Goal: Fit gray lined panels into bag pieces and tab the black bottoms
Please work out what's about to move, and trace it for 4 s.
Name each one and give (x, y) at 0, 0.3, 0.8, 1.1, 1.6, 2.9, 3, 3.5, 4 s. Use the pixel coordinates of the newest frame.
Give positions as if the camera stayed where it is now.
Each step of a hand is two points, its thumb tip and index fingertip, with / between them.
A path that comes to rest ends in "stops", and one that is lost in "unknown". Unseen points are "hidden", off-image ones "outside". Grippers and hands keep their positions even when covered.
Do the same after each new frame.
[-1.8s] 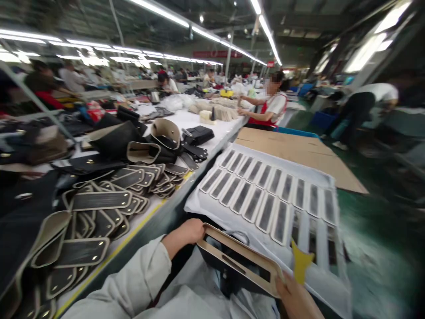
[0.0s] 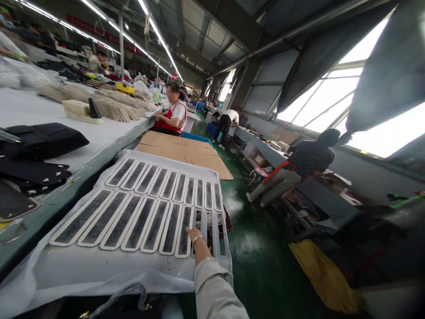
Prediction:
gray lined panel with black pocket: hidden hidden (202, 216) (197, 233) (99, 313) outside outside outside outside

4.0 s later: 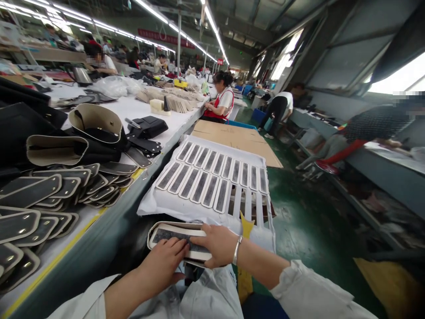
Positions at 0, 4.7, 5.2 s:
black bag body with beige lining: (178, 245) (186, 255) (190, 254)
gray lined panel with black pocket: (179, 242) (186, 243) (189, 243)
right hand: (205, 267)/(190, 237) (227, 248)/(232, 263) (228, 254)/(225, 260)

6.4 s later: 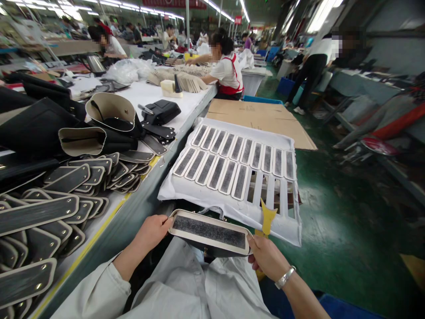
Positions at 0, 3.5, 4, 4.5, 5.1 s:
black bag body with beige lining: (210, 243) (208, 240) (204, 236) stops
left hand: (174, 217)/(166, 232) (182, 222)/(173, 222) (219, 253)/(224, 236) (226, 252)/(235, 247) (226, 254)/(236, 248)

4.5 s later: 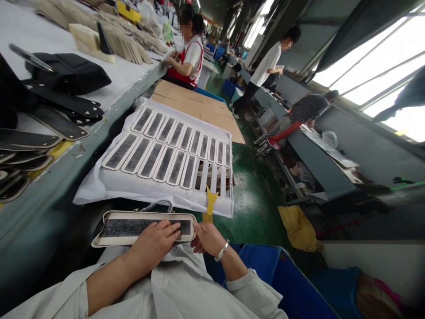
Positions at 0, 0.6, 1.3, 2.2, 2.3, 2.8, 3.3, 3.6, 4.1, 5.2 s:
black bag body with beige lining: (145, 233) (146, 232) (144, 230) (146, 234) (144, 233) (145, 232) (147, 230) (153, 233) (148, 234) (159, 242)
gray lined panel with black pocket: (145, 228) (146, 228) (144, 226) (146, 229) (145, 228) (145, 228) (147, 226) (153, 226) (148, 229) (161, 233)
left hand: (172, 242)/(181, 234) (172, 243)/(181, 235) (172, 245)/(181, 231) (181, 258)/(188, 238) (181, 257)/(188, 239) (182, 248)/(188, 235) (180, 261)/(190, 236) (91, 220)/(89, 223) (109, 222)/(107, 218) (180, 222)/(177, 227)
right hand: (194, 221)/(191, 239) (198, 220)/(196, 237) (187, 220)/(195, 238) (193, 237)/(196, 246) (193, 237)/(196, 245) (194, 231)/(199, 236) (187, 229)/(195, 238) (193, 222)/(196, 237) (192, 223)/(197, 231) (190, 219)/(186, 222)

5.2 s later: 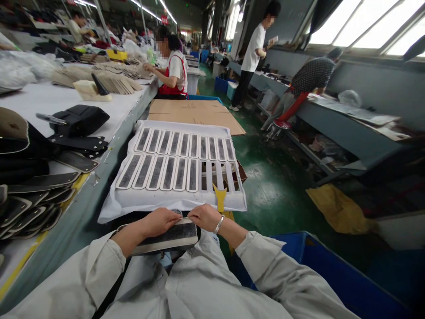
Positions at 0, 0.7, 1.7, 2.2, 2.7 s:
black bag body with beige lining: (164, 243) (161, 245) (157, 245) (151, 242) (151, 243)
gray lined panel with black pocket: (165, 235) (160, 238) (155, 238) (149, 236) (150, 238)
left hand: (180, 222)/(180, 228) (175, 227)/(184, 222) (150, 227)/(162, 226) (124, 226)/(137, 224) (120, 229)/(135, 224)
right hand: (190, 218)/(188, 221) (187, 222)/(188, 222) (165, 222)/(160, 224) (153, 220)/(150, 223) (135, 223)/(136, 229)

